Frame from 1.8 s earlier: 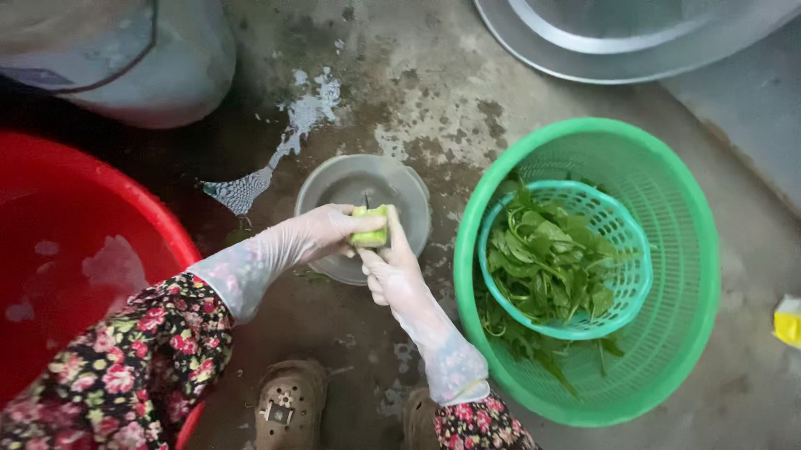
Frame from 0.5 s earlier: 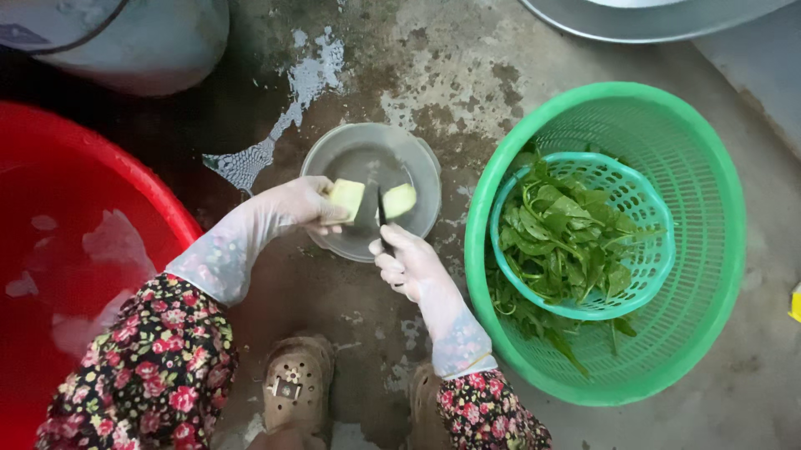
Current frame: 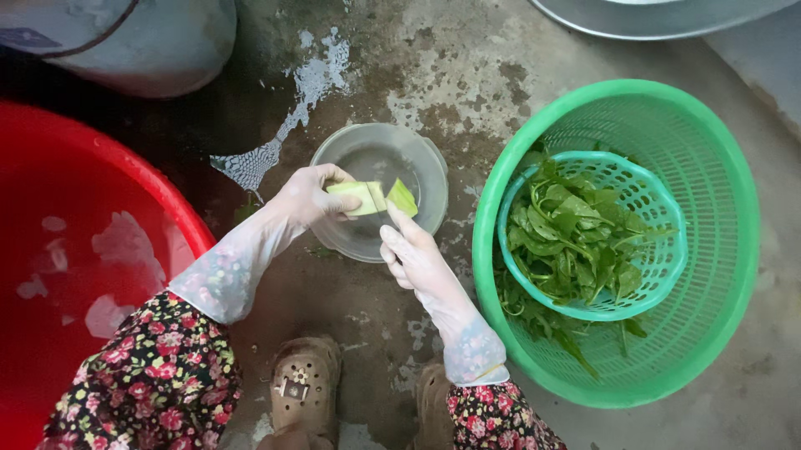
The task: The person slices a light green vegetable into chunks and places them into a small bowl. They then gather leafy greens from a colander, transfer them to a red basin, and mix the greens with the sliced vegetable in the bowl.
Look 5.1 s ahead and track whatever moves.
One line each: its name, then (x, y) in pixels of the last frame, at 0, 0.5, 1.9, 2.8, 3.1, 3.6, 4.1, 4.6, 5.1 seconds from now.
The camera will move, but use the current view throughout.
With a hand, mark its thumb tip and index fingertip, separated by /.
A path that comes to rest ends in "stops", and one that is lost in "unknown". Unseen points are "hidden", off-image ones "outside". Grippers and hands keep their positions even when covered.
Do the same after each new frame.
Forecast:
dark-bladed kitchen knife: (386, 206) (375, 212) (373, 210) (368, 211) (373, 207) (426, 200) (413, 214) (388, 207) (378, 202)
short peeled green gourd piece: (354, 198) (358, 207) (360, 196) (360, 200) (367, 207) hidden hidden hidden hidden
short green gourd half: (402, 198) (402, 198) (402, 198) (402, 198) (402, 198) (402, 210) (386, 192) (371, 208) (358, 200)
left hand: (357, 202)/(355, 187) (356, 203)/(363, 197) (359, 196)/(354, 183) (356, 198)/(351, 193) (364, 201)/(363, 205) (397, 210)/(403, 205) (374, 184)/(388, 185) (364, 218)/(366, 199) (361, 207)/(353, 193)
right hand: (383, 231)/(382, 202) (383, 231)/(385, 201) (379, 234)/(378, 207) (375, 234)/(372, 210) (378, 232)/(373, 207) (428, 220)/(422, 202) (419, 231)/(416, 209) (394, 224)/(393, 206) (383, 222)/(375, 199)

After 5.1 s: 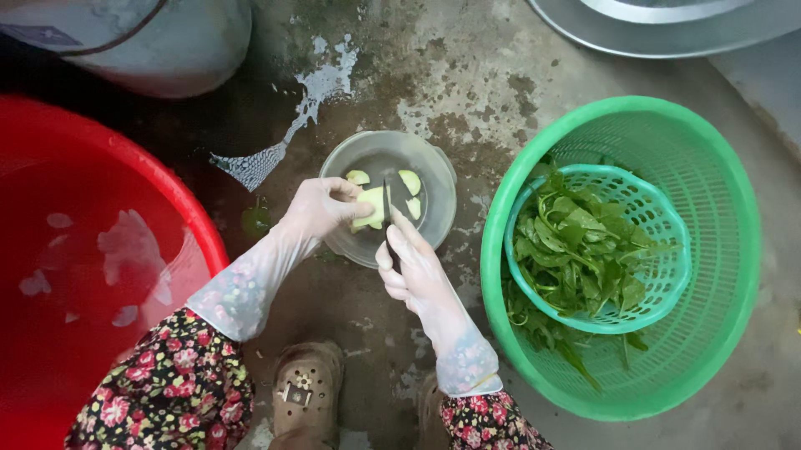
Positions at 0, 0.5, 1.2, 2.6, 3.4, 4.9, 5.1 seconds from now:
dark-bladed kitchen knife: (387, 207) (386, 209) (385, 208) hidden (379, 180) stops
bunch of leafy greens: (576, 249) (576, 249) (576, 249) (576, 249) (607, 247) (571, 237) (570, 241)
small turquoise colander: (597, 249) (597, 249) (597, 249) (597, 249) (572, 246) (583, 238) (585, 243)
left hand: (370, 212)/(361, 198) (369, 210)/(363, 195) (374, 205)/(369, 198) (479, 203)/(475, 181) (615, 296)/(616, 245) (543, 239)/(546, 233) (548, 243)/(552, 238)
right hand: (393, 229)/(384, 205) (394, 227)/(382, 207) (394, 227)/(389, 206) (702, 265)/(700, 271) (626, 300)/(649, 294) (626, 296)/(642, 284) (630, 298)/(644, 286)

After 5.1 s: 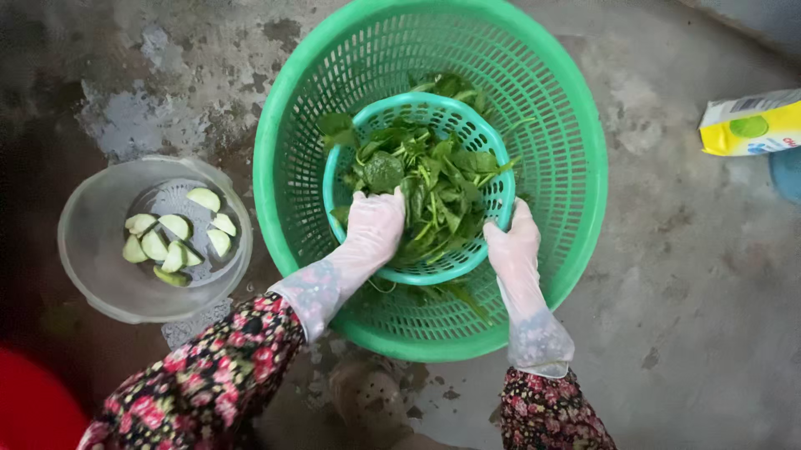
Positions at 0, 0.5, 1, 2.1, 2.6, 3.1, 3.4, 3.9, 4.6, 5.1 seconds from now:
dark-bladed kitchen knife: (179, 243) (179, 243) (179, 243) (212, 214) (207, 235) (225, 246) (231, 243) hidden hidden (226, 245)
long peeled green gourd: hidden (434, 199) (455, 210) (110, 216) (78, 235) (102, 247) (138, 247) (114, 302) (148, 314) (125, 308)
bunch of leafy greens: (417, 188) (406, 172) (380, 200) stops
left hand: (394, 204)/(396, 196) (427, 203)/(433, 163) (468, 196)/(454, 143) (13, 188)/(66, 176) outside/(24, 192) (5, 212)/(62, 200) (70, 214)/(130, 213) (91, 287)/(115, 258) (157, 324)/(134, 255) (125, 312)/(136, 286)
right hand: (489, 222)/(501, 200) (484, 220)/(499, 198) (500, 227)/(530, 205) (57, 359)/(74, 285) (46, 368)/(65, 285) (52, 353)/(57, 265) (89, 325)/(105, 253) (136, 316)/(104, 260) (140, 301)/(155, 276) (113, 329)/(127, 287)

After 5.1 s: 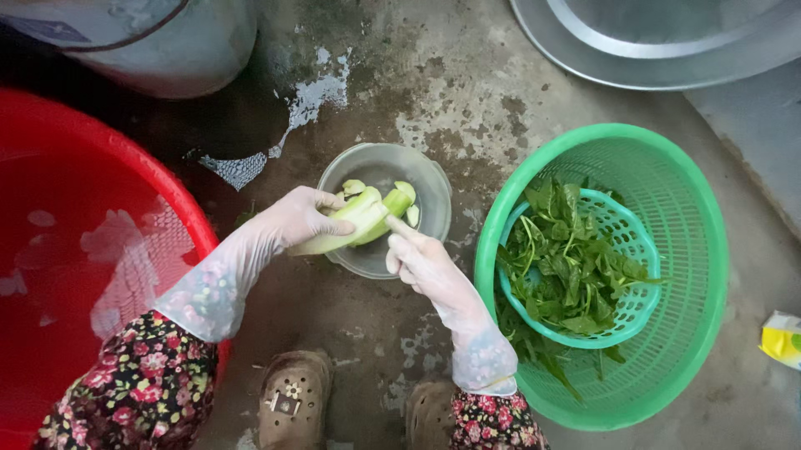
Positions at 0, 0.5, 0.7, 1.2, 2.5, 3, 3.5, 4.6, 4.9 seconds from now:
dark-bladed kitchen knife: (383, 220) (377, 224) (389, 217) (376, 220) (386, 213) (383, 213) (378, 206) (394, 208) (380, 205)
long peeled green gourd: (343, 228) (341, 230) (348, 238) (343, 219) (356, 207) (356, 210) (353, 199) (367, 216) (366, 200)
left hand: (351, 231)/(351, 216) (346, 243)/(349, 222) (354, 248)/(360, 224) (346, 230)/(339, 211) (356, 218)/(360, 195) (362, 217)/(356, 196) (355, 205)/(353, 187) (365, 218)/(365, 200) (365, 206)/(360, 194)
right hand: (393, 243)/(386, 218) (384, 242)/(379, 218) (391, 226)/(384, 218) (385, 239)/(377, 211) (393, 224)/(380, 207) (388, 223)/(378, 218) (386, 226)/(384, 206) (400, 217)/(389, 206) (388, 222)/(382, 203)

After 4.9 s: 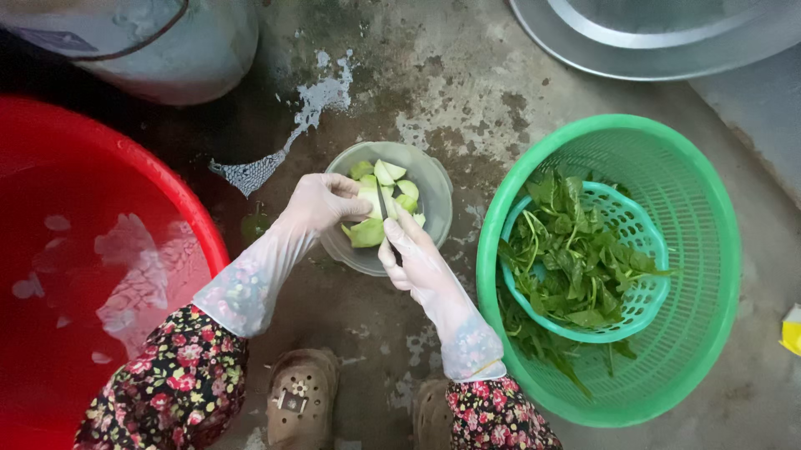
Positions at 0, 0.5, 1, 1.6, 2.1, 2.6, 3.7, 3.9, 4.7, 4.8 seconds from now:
dark-bladed kitchen knife: (382, 204) (383, 202) (383, 207) (416, 212) (425, 209) (408, 214) (391, 201) (396, 202) (392, 207) (383, 204)
long green gourd half: (372, 229) (372, 229) (372, 229) (392, 213) (385, 204) (386, 215) (377, 206) (377, 211) (371, 206) (368, 206)
left hand: (367, 206)/(362, 194) (368, 208)/(362, 197) (376, 212)/(372, 204) (385, 222)/(387, 217) (378, 218)/(379, 201) (365, 229)/(370, 206) (368, 222)/(365, 205) (371, 223)/(369, 205) (365, 220)/(366, 200) (366, 217)/(361, 198)
right hand: (390, 221)/(383, 202) (391, 221)/(389, 199) (388, 220)/(390, 205) (426, 206)/(409, 206) (430, 210)/(410, 202) (409, 208)/(397, 212) (396, 212)/(382, 203) (403, 208)/(389, 216) (399, 211)/(381, 224) (394, 217)/(386, 203)

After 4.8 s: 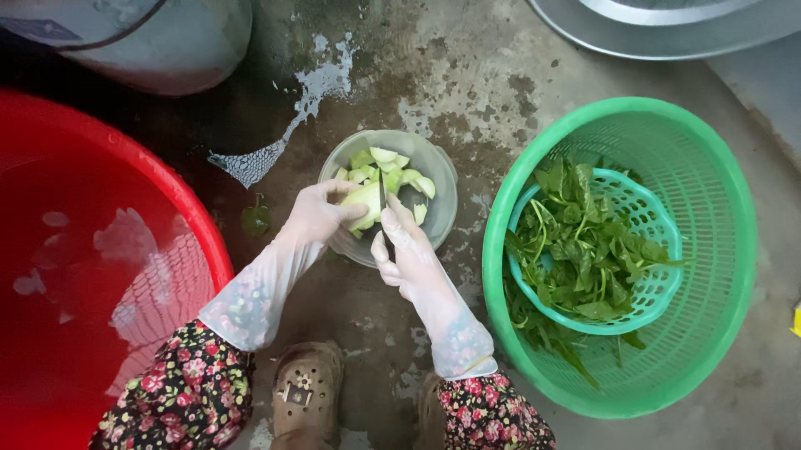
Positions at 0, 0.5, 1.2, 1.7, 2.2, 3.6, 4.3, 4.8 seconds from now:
dark-bladed kitchen knife: (382, 198) (394, 207) (392, 202) (391, 208) (386, 202) (498, 225) stops
long green gourd half: (362, 205) (370, 218) (367, 204) (377, 218) (372, 202) hidden hidden hidden
bunch of leafy greens: (578, 240) (578, 240) (578, 240) (578, 240) (578, 240) (633, 242) (607, 238) (577, 243)
left hand: (365, 210)/(360, 190) (371, 218)/(373, 202) (368, 208)/(366, 188) (375, 224)/(373, 208) (370, 207)/(367, 200) (398, 184)/(398, 177) (572, 243)/(571, 230) (523, 237)/(529, 229)
right hand: (393, 210)/(386, 196) (403, 204)/(387, 218) (396, 211)/(383, 201) (397, 205)/(387, 215) (384, 212)/(369, 206) (584, 235)/(575, 208) (612, 283)/(619, 269) (592, 242)/(579, 225)

